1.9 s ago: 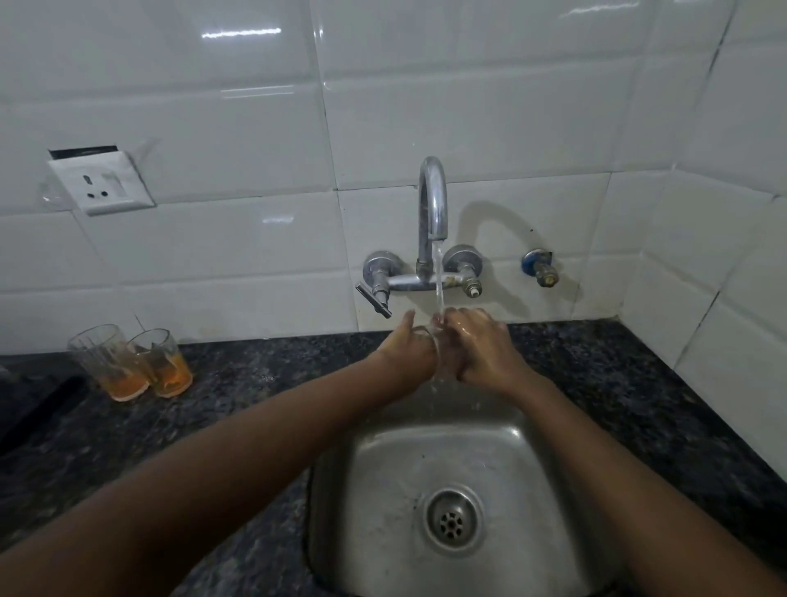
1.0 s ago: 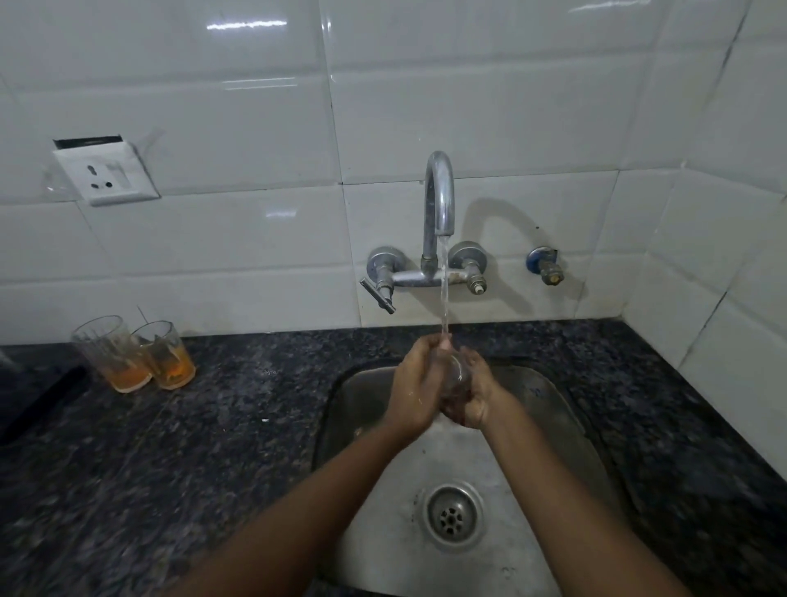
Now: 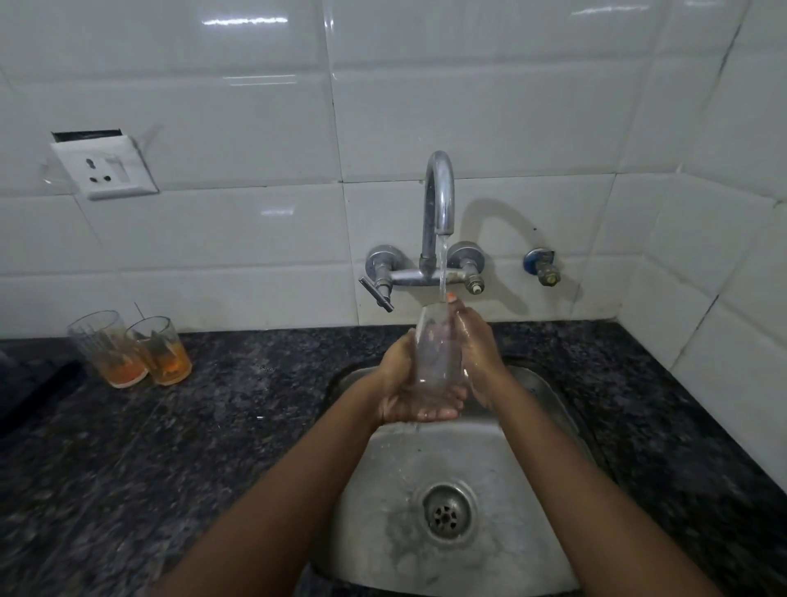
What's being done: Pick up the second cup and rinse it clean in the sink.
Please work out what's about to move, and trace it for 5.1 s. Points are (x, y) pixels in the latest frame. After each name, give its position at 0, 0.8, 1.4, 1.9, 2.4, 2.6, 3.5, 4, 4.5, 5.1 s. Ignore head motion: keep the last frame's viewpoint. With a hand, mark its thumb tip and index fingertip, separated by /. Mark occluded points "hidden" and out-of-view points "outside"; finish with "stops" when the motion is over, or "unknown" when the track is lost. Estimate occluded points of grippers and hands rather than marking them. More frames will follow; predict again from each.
short clear drinking glass: (437, 354) (432, 361) (455, 329) (447, 338) (423, 373) (405, 390) (422, 392) (445, 347) (448, 346) (427, 452)
left hand: (417, 327)/(464, 370) (442, 383)/(461, 376) (480, 358)/(452, 317) (475, 363)/(432, 313) (394, 382)/(451, 339) (376, 404)/(415, 340) (393, 365)/(416, 380) (386, 286)/(371, 300) (384, 301)/(372, 277) (400, 480)/(418, 406)
right hand: (449, 296)/(438, 320) (423, 312)/(456, 331) (429, 286)/(458, 315) (420, 294)/(447, 323) (425, 345)/(413, 349) (417, 383)/(408, 387) (405, 366)/(435, 343) (419, 350)/(428, 302) (422, 351)/(433, 305) (461, 414)/(453, 418)

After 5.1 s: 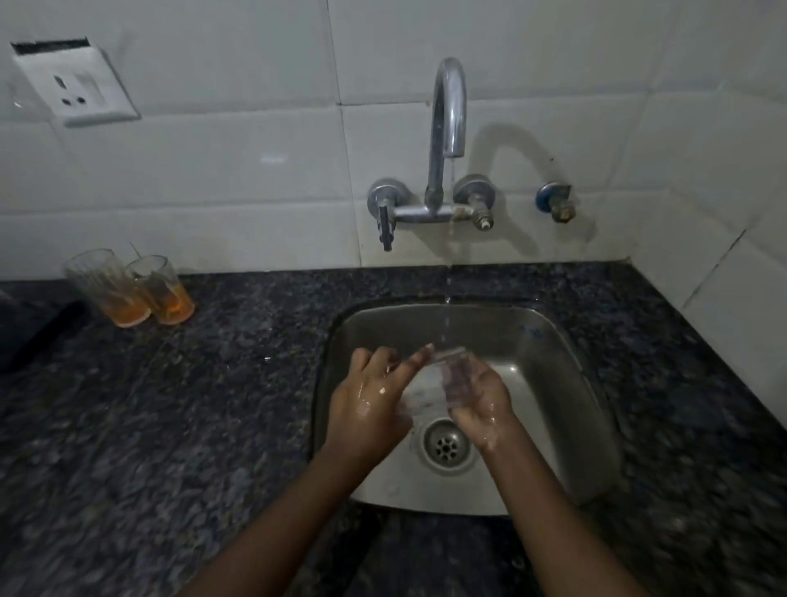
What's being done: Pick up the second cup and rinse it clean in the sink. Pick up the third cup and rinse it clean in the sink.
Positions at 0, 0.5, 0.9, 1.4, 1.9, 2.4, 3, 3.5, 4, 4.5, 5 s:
short clear drinking glass: (430, 385) (386, 393) (407, 410) (396, 355) (121, 339) outside outside outside stops
tall ribbed drinking glass: (108, 288) (108, 288) (108, 288) (108, 288) (108, 288) (108, 288) (108, 288) (108, 288) (72, 303) (213, 368) (342, 334)
left hand: (403, 411)/(422, 341) (414, 404)/(395, 408) (393, 375)/(450, 413) (363, 345)/(428, 378) (54, 414)/(71, 438) outside outside outside outside (232, 404)/(211, 355) (368, 354)/(333, 320)
right hand: (465, 350)/(456, 354) (442, 371)/(448, 370) (410, 361)/(408, 366) (395, 395)/(393, 329) (90, 371)/(89, 317) outside outside outside (49, 303)/(45, 296) (187, 390)/(185, 373) (376, 259)/(384, 259)

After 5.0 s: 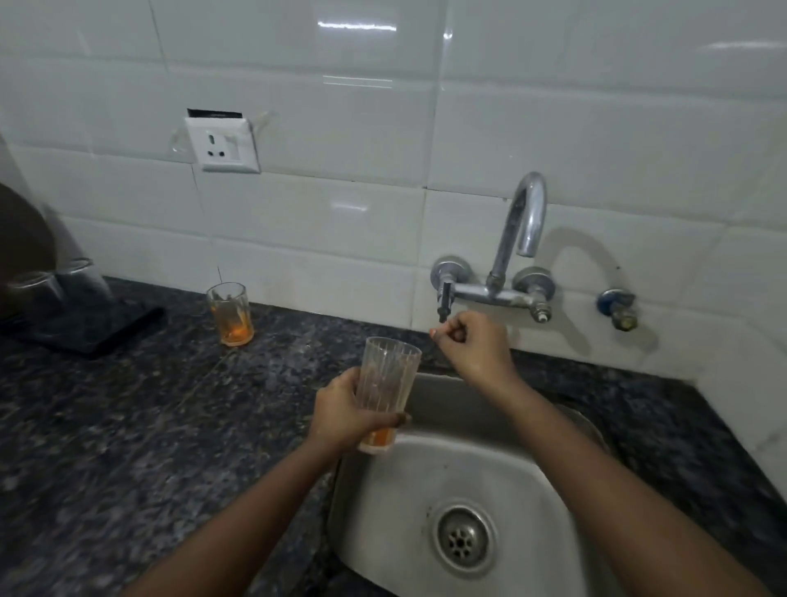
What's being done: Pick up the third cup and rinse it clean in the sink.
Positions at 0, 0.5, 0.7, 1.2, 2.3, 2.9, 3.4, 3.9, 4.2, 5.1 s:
tall ribbed drinking glass: (384, 394) (347, 399) (366, 408) (463, 431) (507, 378) (499, 374) (510, 373) (485, 423) (487, 409) (496, 398)
left hand: (407, 422)/(380, 379) (367, 422)/(342, 382) (381, 438)/(359, 396) (479, 475)/(463, 424) (493, 370)/(514, 365) (509, 370)/(507, 363) (523, 344)/(532, 365) (464, 376)/(474, 398) (461, 384)/(477, 400) (501, 329)/(490, 355)
right hand: (434, 331)/(441, 333) (444, 306)/(450, 279) (436, 322)/(431, 287) (447, 437)/(461, 424) (492, 405)/(504, 360) (486, 398)/(500, 342) (488, 399)/(514, 351) (494, 461)/(485, 403) (516, 438)/(508, 390) (477, 418)/(482, 376)

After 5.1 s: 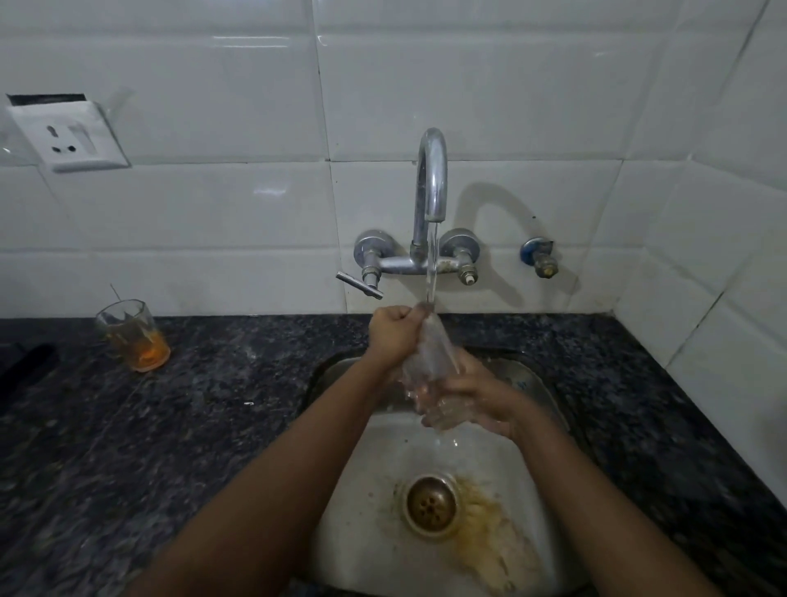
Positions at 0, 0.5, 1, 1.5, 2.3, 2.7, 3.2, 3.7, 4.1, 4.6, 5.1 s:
tall ribbed drinking glass: (435, 369) (444, 372) (442, 359) (447, 354) (420, 351) (431, 343) (438, 335) (424, 343) (451, 343) (436, 333) (438, 327)
left hand: (429, 299)/(421, 329) (439, 295)/(426, 329) (424, 292)/(433, 329) (437, 288)/(441, 320) (427, 289)/(422, 321) (441, 278)/(435, 315) (404, 257)/(426, 283) (378, 387)/(420, 351) (441, 339)/(460, 336) (462, 332)/(463, 315) (413, 294)/(432, 299)
right hand: (416, 396)/(418, 350) (426, 398)/(422, 371) (416, 387)/(426, 362) (422, 381)/(434, 354) (423, 383)/(442, 331) (420, 381)/(450, 304) (421, 375)/(436, 330) (432, 363)/(416, 306) (449, 362)/(452, 303) (449, 358)/(447, 298) (420, 360)/(447, 310)

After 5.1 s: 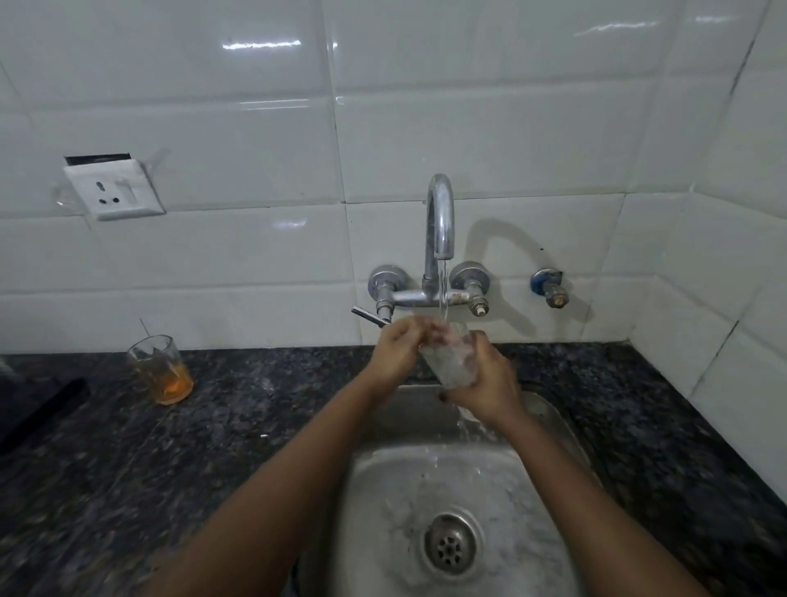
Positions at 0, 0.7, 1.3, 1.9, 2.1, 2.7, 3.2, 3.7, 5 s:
tall ribbed drinking glass: (450, 358) (417, 442) (384, 469) (434, 412) (444, 393) (444, 350) (436, 378) (421, 384) (430, 421)
left hand: (425, 327)/(444, 332) (379, 463)/(387, 414) (401, 457)/(416, 484) (402, 398)/(420, 414) (460, 445)/(418, 372) (456, 386)/(420, 324) (467, 402)/(441, 367) (439, 417)/(428, 367) (416, 437)/(429, 380)
right hand: (433, 391)/(459, 341) (450, 425)/(439, 426) (396, 405)/(388, 432) (426, 363)/(453, 382) (434, 336)/(462, 361) (436, 303)/(458, 332) (426, 318)/(451, 346) (424, 334)/(432, 347) (453, 407)/(438, 407)

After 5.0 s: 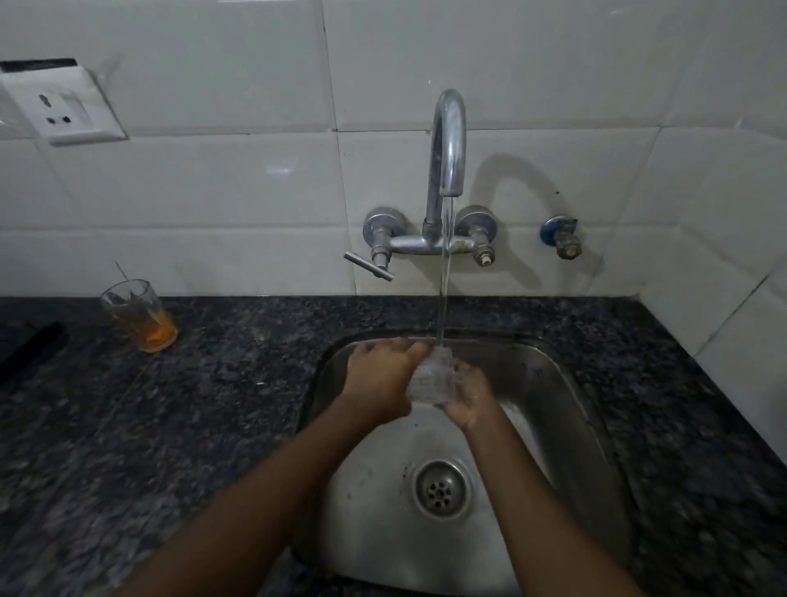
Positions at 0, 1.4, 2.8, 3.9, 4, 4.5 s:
tall ribbed drinking glass: (427, 375) (440, 340) (380, 438) (166, 358) (61, 354) outside
left hand: (411, 392)/(427, 333) (376, 251)/(356, 272) (378, 473)/(361, 407) (55, 415)/(48, 415) outside outside
right hand: (451, 361)/(436, 361) (411, 327)/(447, 302) (445, 401)/(456, 395) (134, 403)/(182, 327) (24, 394)/(92, 317) outside

